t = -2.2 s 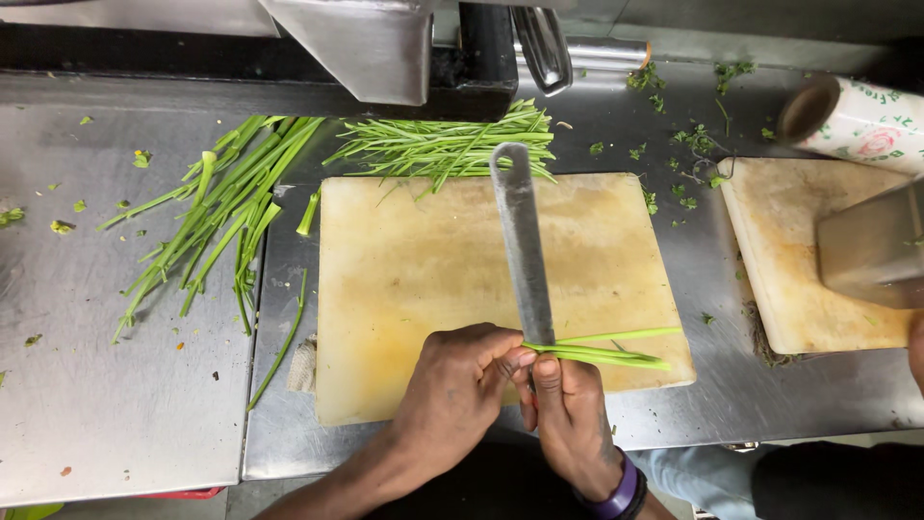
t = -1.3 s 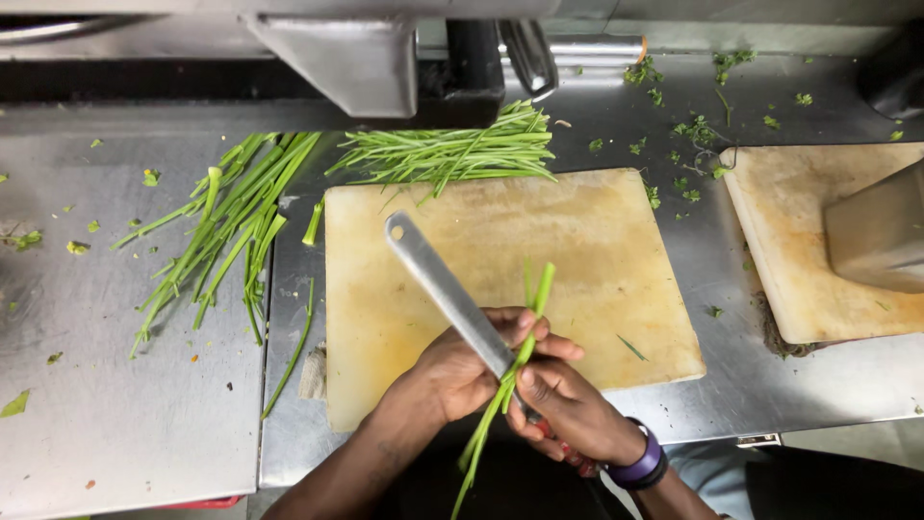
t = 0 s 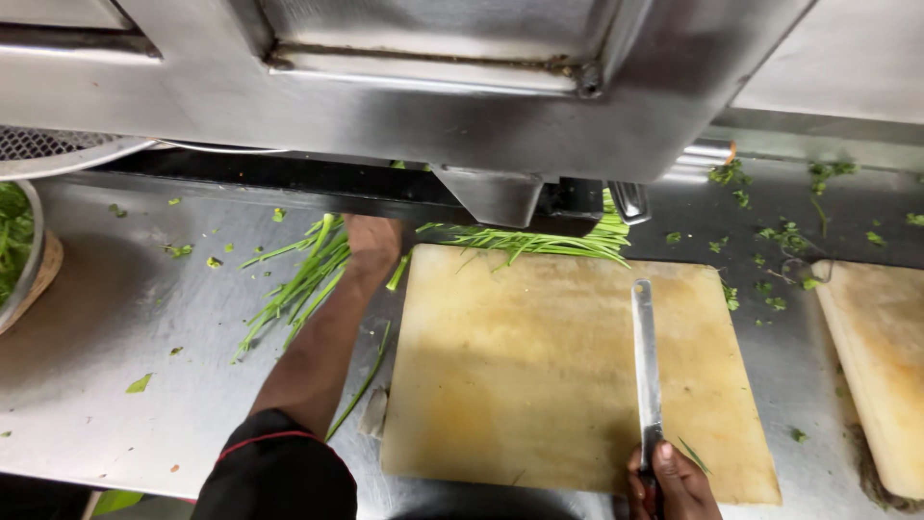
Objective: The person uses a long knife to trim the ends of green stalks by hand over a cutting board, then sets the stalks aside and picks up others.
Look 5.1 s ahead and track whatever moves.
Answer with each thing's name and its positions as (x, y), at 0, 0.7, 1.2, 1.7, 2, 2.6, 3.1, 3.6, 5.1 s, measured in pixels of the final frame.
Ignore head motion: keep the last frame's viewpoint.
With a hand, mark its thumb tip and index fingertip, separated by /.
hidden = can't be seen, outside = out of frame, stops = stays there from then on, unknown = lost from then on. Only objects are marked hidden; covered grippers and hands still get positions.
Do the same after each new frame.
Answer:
long knife with red handle: (648, 397) (697, 367) (683, 404) (656, 414) (716, 399) (666, 400) (648, 399) (666, 396) (640, 371)
long green stalk: hidden (484, 427) (525, 461) (540, 474) (561, 473) (590, 481) (630, 492) (655, 479) (678, 464)
left hand: (379, 205)/(378, 189) (557, 444)/(571, 411) (631, 513)/(641, 475) outside/(673, 500) (611, 499)/(636, 472) (612, 502)/(616, 472) (638, 518)/(636, 498) (620, 508)/(630, 471) (601, 475)/(597, 460)
right hand: (664, 448)/(634, 468) (640, 441)/(632, 431) outside outside/(648, 518) outside/(664, 509) (670, 508)/(638, 502) (655, 506)/(632, 509) (670, 488)/(638, 491) (647, 460)/(613, 491)

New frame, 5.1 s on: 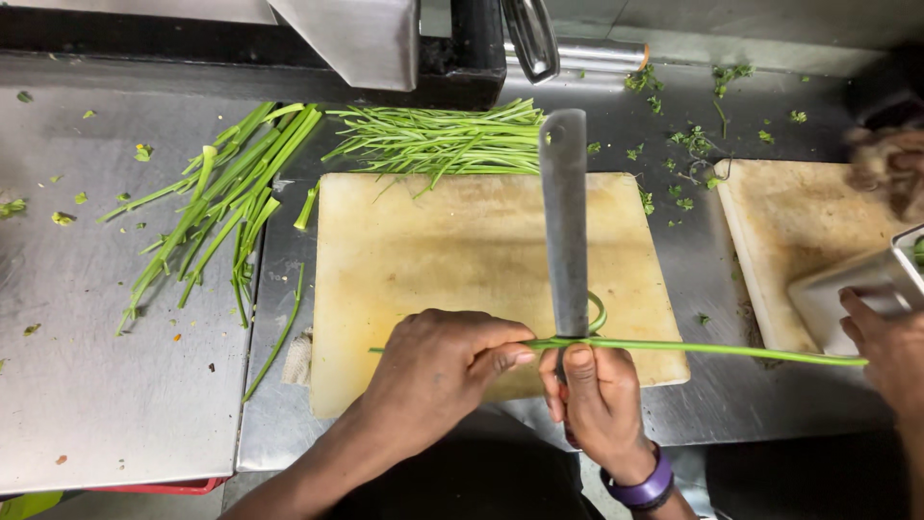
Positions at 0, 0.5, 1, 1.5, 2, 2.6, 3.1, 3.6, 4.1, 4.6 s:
long knife with red handle: (569, 267) (519, 281) (514, 280) (491, 286) (473, 312) (396, 391) (558, 310) (606, 284) (593, 281) (630, 307)
long green stalk: (606, 344) (594, 329) (581, 332) (605, 339) (599, 337) (502, 277) (480, 327) (481, 329) (530, 368) (505, 382)
thin green stalk strip: hidden hidden hidden hidden hidden (539, 365) (404, 281) stops
left hand: (539, 362)/(534, 352) (520, 354)/(503, 357) (500, 352)/(501, 349) (505, 351)/(500, 353) (449, 296)/(491, 335) (562, 282)/(580, 292) (507, 304)/(522, 299) (425, 352)/(444, 349) (541, 389)/(541, 345) (570, 417)/(585, 379)
right hand: (578, 346)/(548, 382) (541, 349)/(523, 384) (536, 348)/(510, 385) (523, 353)/(494, 380) (521, 375)/(502, 422) (500, 444)/(503, 489) (575, 370)/(559, 371) (600, 319)/(583, 322) (572, 369)/(561, 378) (634, 424)/(601, 412)

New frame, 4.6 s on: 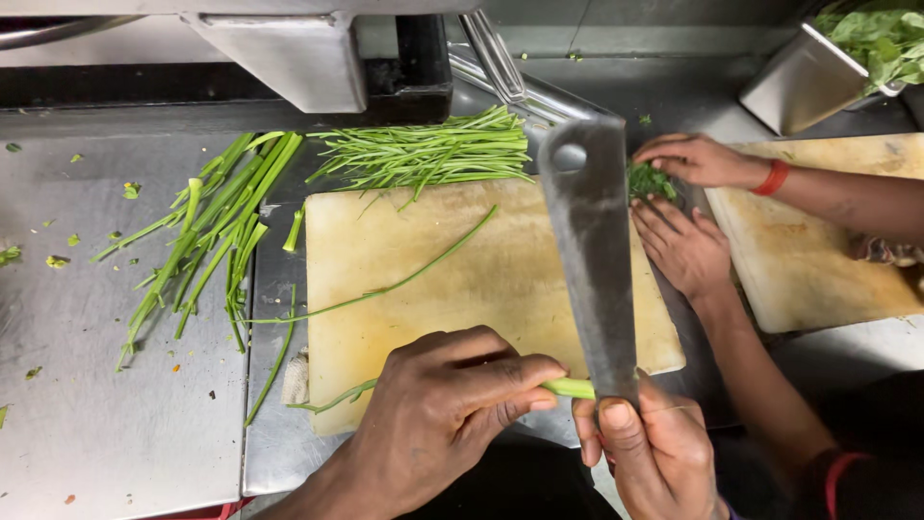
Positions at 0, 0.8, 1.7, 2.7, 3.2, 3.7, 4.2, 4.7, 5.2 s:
long knife with red handle: (601, 296) (557, 304) (582, 283) (538, 299) (525, 293) (566, 273) (555, 269) (575, 260) (504, 279)
long green stalk: (484, 380) (475, 381) (530, 374) (553, 377) (565, 369) (545, 357) (553, 357) (542, 356) (554, 364)
left hand: (547, 408)/(557, 368) (560, 409)/(570, 368) (531, 394)/(533, 364) (514, 395)/(520, 359) (515, 386)/(516, 360) (518, 378)/(521, 347) (526, 383)/(527, 348) (511, 376)/(516, 341) (506, 373)/(507, 347)
right hand: (613, 409)/(583, 402) (580, 400)/(557, 386) (582, 378)/(561, 387) (558, 380)/(537, 390) (551, 377)/(532, 396) (567, 369)/(544, 387) (558, 365)/(536, 388) (570, 361)/(538, 383) (528, 367)/(518, 397)

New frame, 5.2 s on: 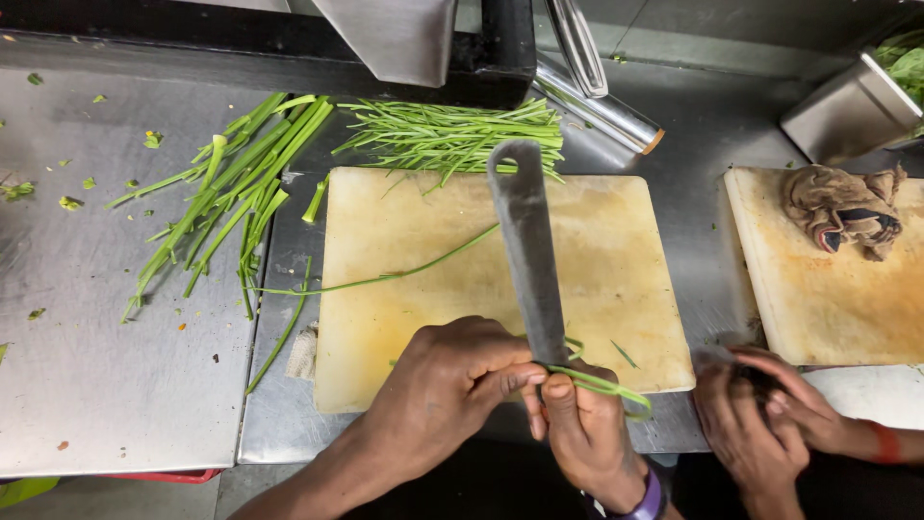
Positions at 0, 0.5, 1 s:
long knife with red handle: (536, 282) (554, 280) (519, 282)
long green stalk: (580, 376) (598, 368) (611, 369)
left hand: (534, 379)/(537, 353) (514, 372)/(514, 350) (521, 365)/(516, 350)
right hand: (553, 375)/(535, 402) (567, 362)/(540, 399) (546, 363)/(529, 409)

